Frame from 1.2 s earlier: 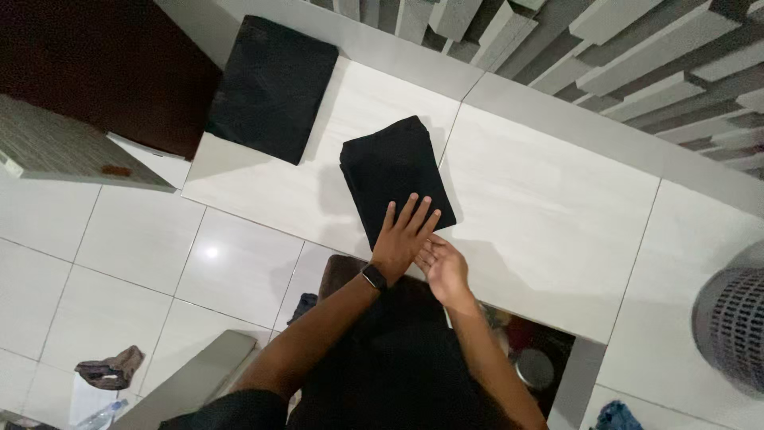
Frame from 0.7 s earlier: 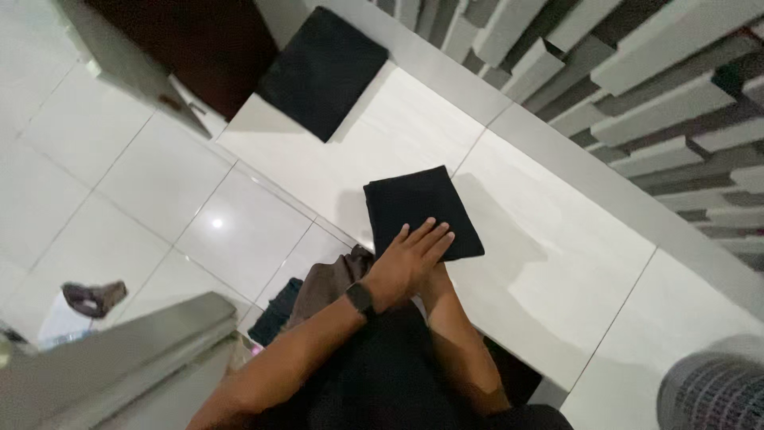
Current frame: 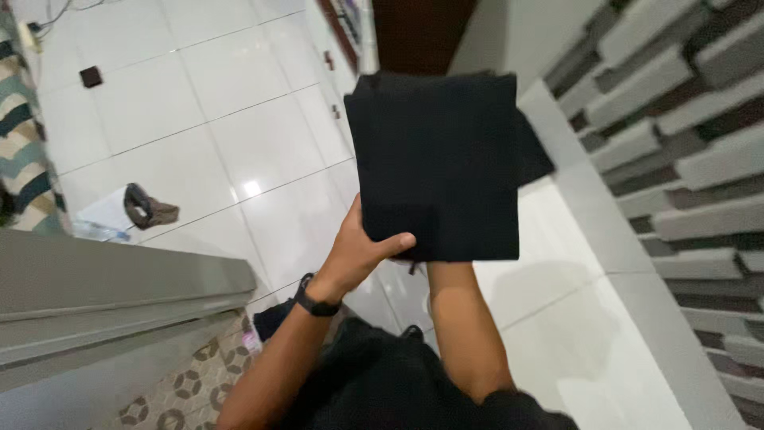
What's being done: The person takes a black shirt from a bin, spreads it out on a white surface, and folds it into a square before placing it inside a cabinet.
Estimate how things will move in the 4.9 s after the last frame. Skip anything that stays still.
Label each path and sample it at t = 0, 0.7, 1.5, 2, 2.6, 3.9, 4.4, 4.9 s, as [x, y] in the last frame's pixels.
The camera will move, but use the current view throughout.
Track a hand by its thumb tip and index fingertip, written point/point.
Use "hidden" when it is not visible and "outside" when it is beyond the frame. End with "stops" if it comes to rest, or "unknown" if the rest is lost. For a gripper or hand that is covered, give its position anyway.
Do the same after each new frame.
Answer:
folded black shirt: [437, 170] [335, 64] outside [368, 47] hidden hidden hidden hidden
left hand: [414, 237]/[387, 183] [286, 57]/[297, 65] outside [371, 4]/[372, 11] [381, 17]/[393, 11] outside [378, 0]/outside [373, 12]/[381, 7]
right hand: [446, 169]/[431, 144] [352, 52]/[353, 43] outside [421, 42]/[437, 53] [431, 29]/[445, 38] outside outside/[377, 7] outside/[417, 10]

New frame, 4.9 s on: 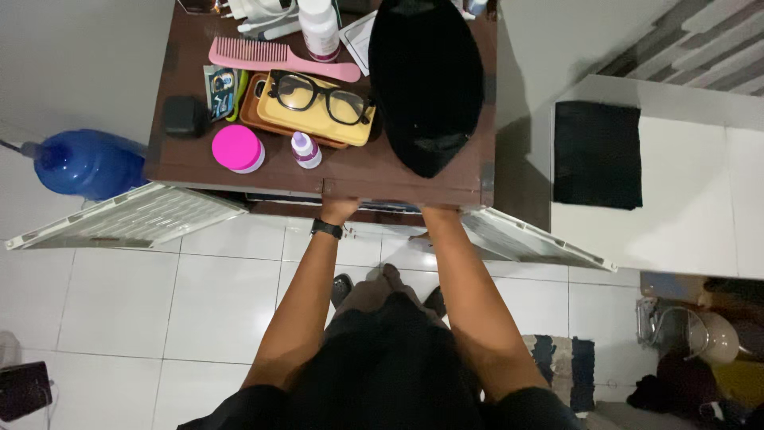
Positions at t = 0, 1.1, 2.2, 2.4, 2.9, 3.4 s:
left hand: [360, 189]/[359, 178] [392, 192]/[384, 182] [343, 198]/[354, 196] [350, 202]/[357, 199] [352, 204]/[358, 198] [343, 268]/[350, 259]
right hand: [410, 157]/[417, 153] [400, 241]/[404, 219] [421, 232]/[424, 217] [418, 215]/[422, 208] [420, 207]/[424, 205] [462, 284]/[463, 269]

